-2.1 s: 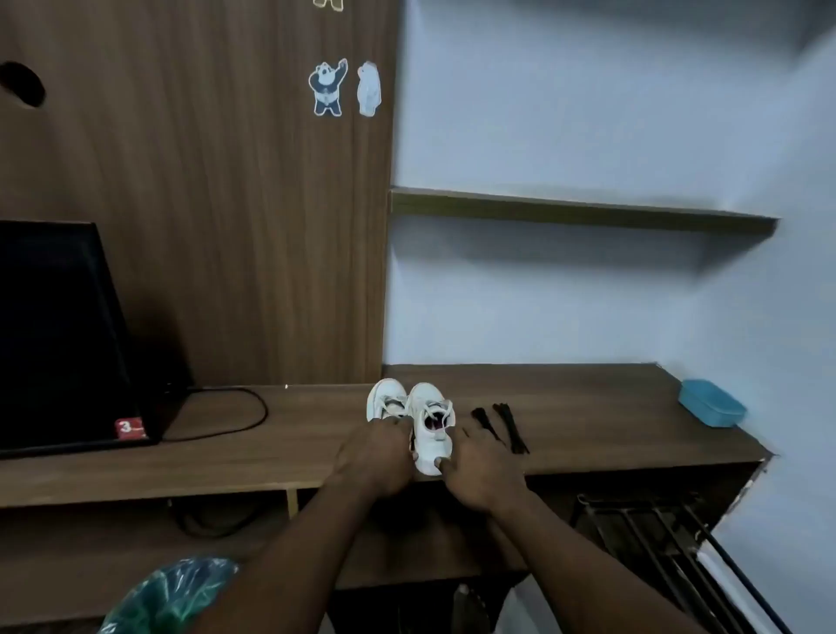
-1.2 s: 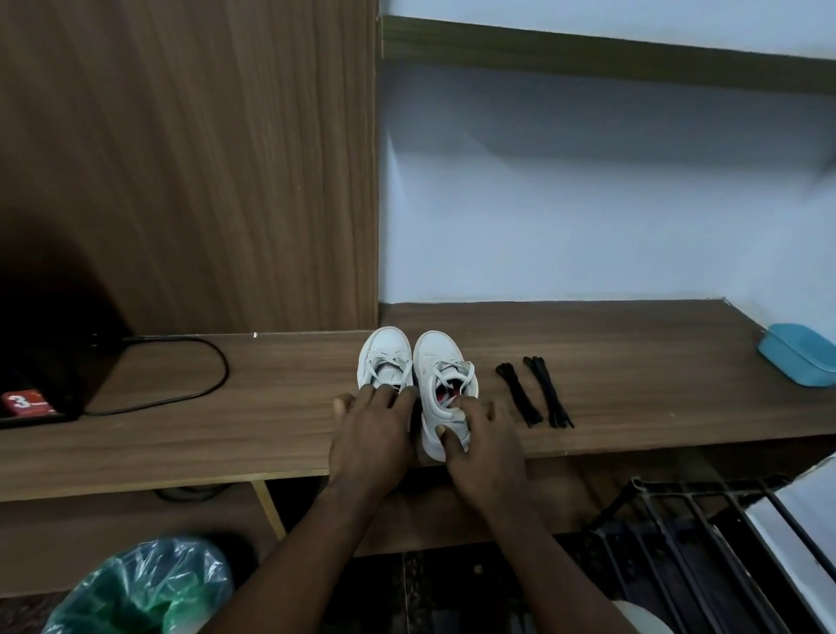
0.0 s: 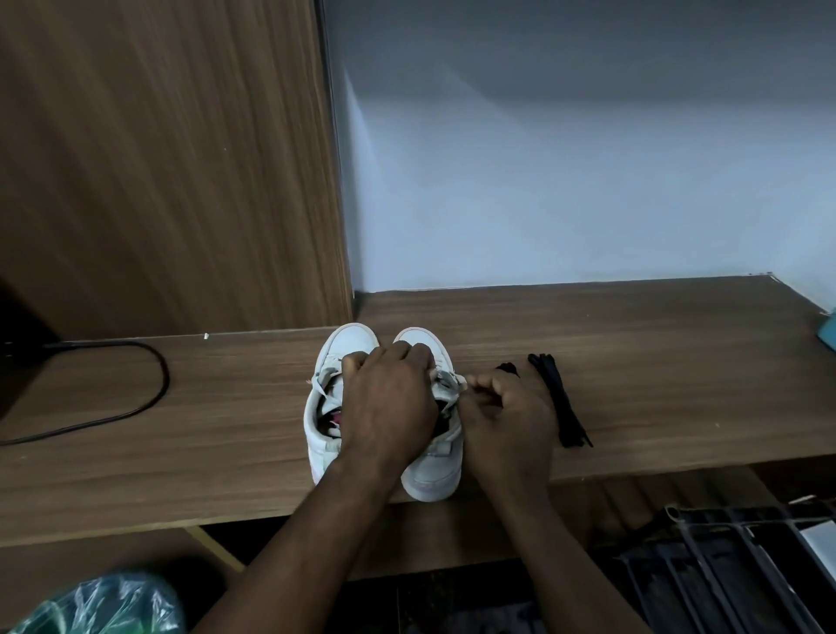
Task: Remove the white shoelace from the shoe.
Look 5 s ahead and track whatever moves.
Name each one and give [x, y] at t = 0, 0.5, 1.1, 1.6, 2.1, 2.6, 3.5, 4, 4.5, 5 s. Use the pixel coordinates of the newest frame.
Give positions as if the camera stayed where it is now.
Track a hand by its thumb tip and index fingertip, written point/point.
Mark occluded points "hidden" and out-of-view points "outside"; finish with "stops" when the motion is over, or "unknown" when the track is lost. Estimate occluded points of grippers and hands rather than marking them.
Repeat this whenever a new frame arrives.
white shoelace: [452, 380] [538, 360] [463, 382] [429, 369] [418, 366] [404, 358] [415, 373] [416, 373] [419, 373] [430, 377]
left hand: [422, 368]/[422, 371] [420, 387]/[424, 371] [425, 389]/[433, 376] [397, 354]/[408, 344] [370, 311]/[381, 335] [374, 304]/[382, 318] [382, 321]/[386, 326] [390, 329]/[392, 333] [385, 366]/[395, 336] [420, 377]/[401, 395]
right hand: [469, 393]/[464, 385] [617, 346]/[609, 345] [471, 377]/[488, 364] [451, 395]/[462, 384] [452, 398]/[460, 387] [450, 395]/[459, 388] [450, 398]/[455, 386] [448, 393]/[458, 387] [461, 400]/[458, 369] [469, 395]/[477, 377]

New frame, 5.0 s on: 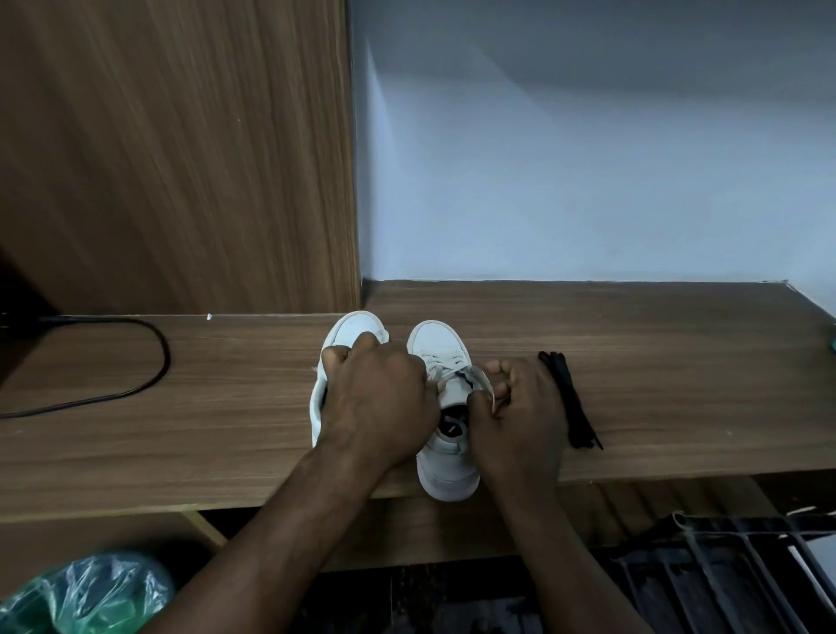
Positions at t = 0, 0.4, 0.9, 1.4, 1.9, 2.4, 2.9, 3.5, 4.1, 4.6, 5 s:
white shoelace: [443, 370] [384, 365] [425, 367] [451, 376] [484, 373] [477, 371] [454, 378] [471, 371] [487, 375] [484, 393] [464, 385]
left hand: [435, 370]/[413, 388] [332, 285]/[345, 289] [375, 336]/[357, 296] [436, 373]/[423, 363] [431, 374]/[418, 370] [430, 370]/[421, 375] [428, 375]/[422, 382] [426, 373]/[419, 377] [423, 375]/[420, 378] [450, 378]/[447, 376] [446, 379]/[445, 375]
right hand: [483, 391]/[492, 373] [483, 391]/[492, 378] [490, 403]/[468, 354] [451, 387]/[448, 368] [526, 363]/[526, 362] [505, 354]/[500, 358] [457, 381]/[456, 367] [498, 362]/[485, 354] [505, 367]/[495, 370] [496, 378]/[499, 362] [464, 394]/[482, 385]

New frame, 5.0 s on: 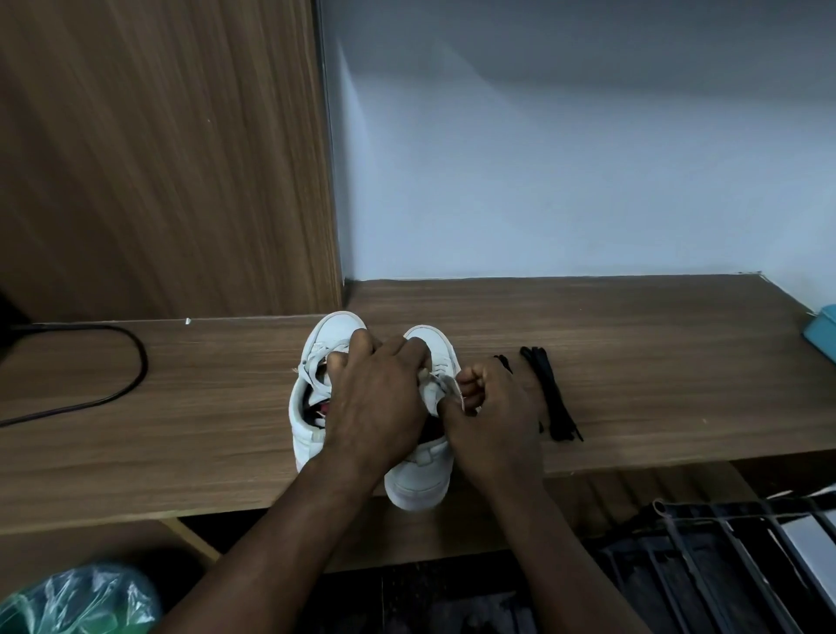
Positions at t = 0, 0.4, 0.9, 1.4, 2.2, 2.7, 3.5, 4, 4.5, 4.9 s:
white shoelace: [441, 383] [438, 383] [430, 377] [413, 374] [415, 372] [428, 376] [427, 374] [408, 372] [427, 374] [435, 383]
left hand: [423, 377]/[421, 373] [419, 382]/[418, 369] [419, 364]/[408, 370] [384, 315]/[390, 323] [402, 313]/[402, 320] [409, 369]/[415, 367] [405, 343]/[405, 353] [376, 304]/[380, 320] [414, 365]/[407, 364] [410, 366]/[396, 380]
right hand: [441, 392]/[458, 382] [444, 389]/[453, 389] [447, 390]/[456, 390] [442, 389]/[453, 392] [444, 388]/[457, 391] [439, 387]/[453, 392] [441, 387]/[452, 390] [448, 393]/[449, 363] [460, 405]/[438, 354] [443, 402]/[430, 367]

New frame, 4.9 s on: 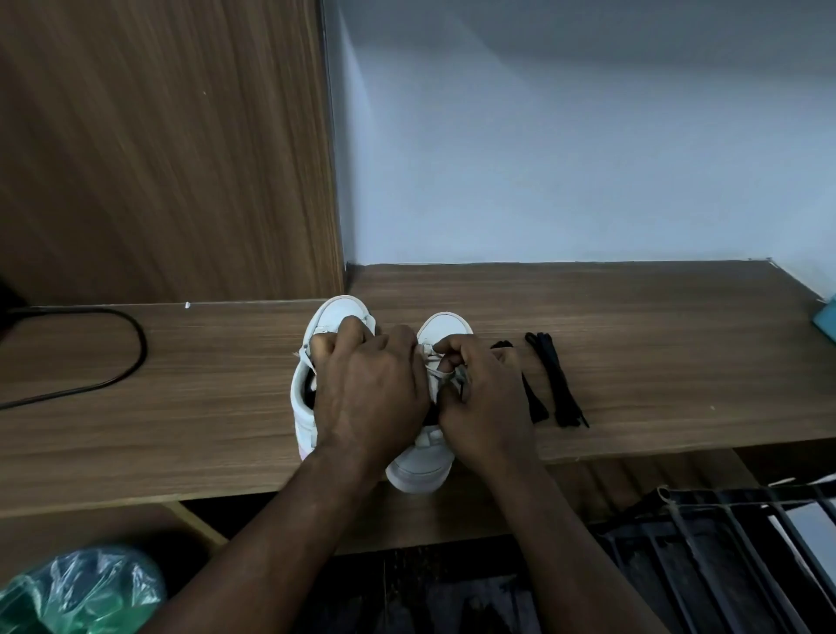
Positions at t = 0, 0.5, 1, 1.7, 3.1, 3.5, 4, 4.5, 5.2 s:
white shoelace: [440, 366] [470, 352] [439, 358] [432, 359] [473, 362] [455, 363] [456, 371] [448, 365] [444, 363]
left hand: [415, 349]/[400, 363] [408, 349]/[402, 346] [410, 348]/[403, 339] [408, 349]/[404, 338] [410, 351]/[408, 345] [430, 350]/[426, 350] [436, 378]/[438, 353] [429, 355]/[427, 342] [422, 341]/[412, 349]
right hand: [449, 386]/[436, 350] [510, 338]/[494, 341] [442, 362]/[441, 361] [439, 369]/[437, 365] [497, 346]/[482, 352] [476, 361]/[457, 348] [453, 378]/[464, 358] [449, 366]/[465, 354] [460, 369]/[467, 372]

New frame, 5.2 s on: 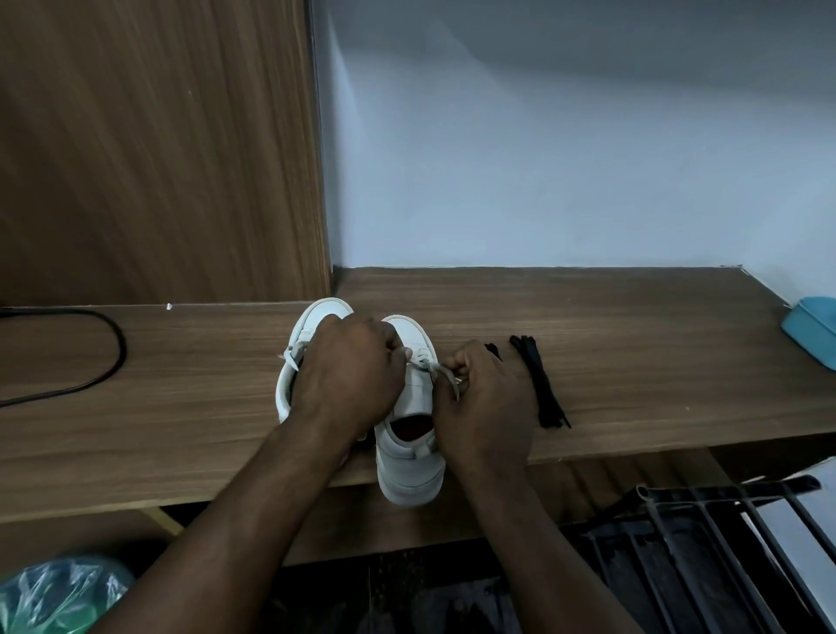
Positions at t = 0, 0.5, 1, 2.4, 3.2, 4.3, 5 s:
white shoelace: [427, 366] [416, 362] [390, 363] [416, 361] [409, 362] [423, 357] [422, 359]
left hand: [406, 344]/[396, 352] [409, 347]/[393, 351] [369, 275]/[358, 291] [399, 310]/[398, 316] [382, 300]/[385, 317] [394, 360]/[382, 382] [390, 362]/[386, 362]
right hand: [443, 371]/[450, 374] [441, 372]/[448, 374] [440, 373]/[445, 372] [438, 368]/[447, 369] [437, 368]/[447, 370] [451, 375]/[441, 362] [434, 368]/[429, 374]

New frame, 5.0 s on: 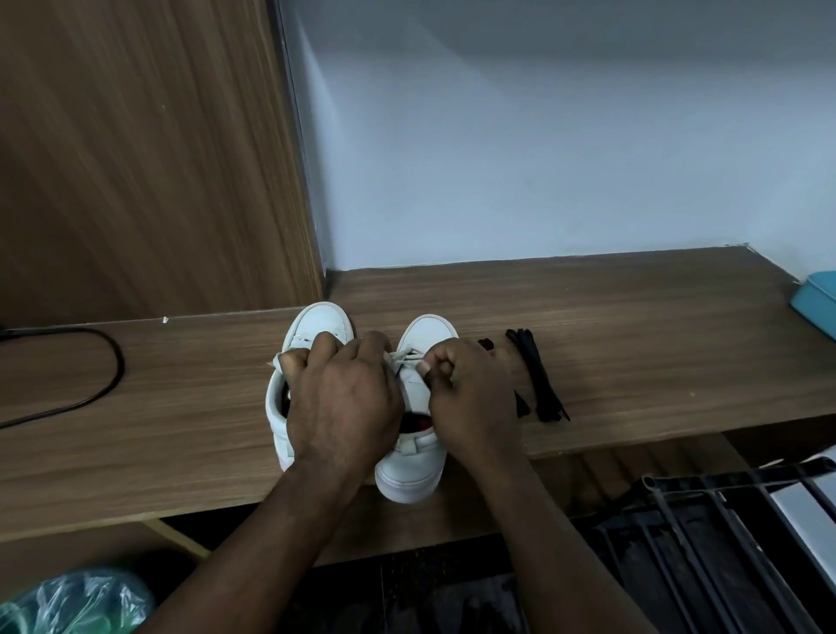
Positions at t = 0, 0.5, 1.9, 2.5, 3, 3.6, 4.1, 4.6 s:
white shoelace: [413, 358] [408, 362] [473, 341] [424, 359] [439, 346] [490, 343] [447, 354] [463, 365]
left hand: [379, 363]/[377, 363] [388, 359]/[384, 367] [382, 362]/[380, 360] [381, 359]/[377, 363] [380, 361]/[378, 364] [381, 361]/[379, 364] [377, 363]/[370, 370] [408, 376]/[421, 353]
right hand: [426, 367]/[420, 373] [423, 354]/[411, 360] [494, 324]/[479, 320] [422, 359]/[422, 358] [445, 333]/[430, 340] [507, 328]/[493, 325] [452, 350]/[446, 377] [461, 362]/[464, 356]

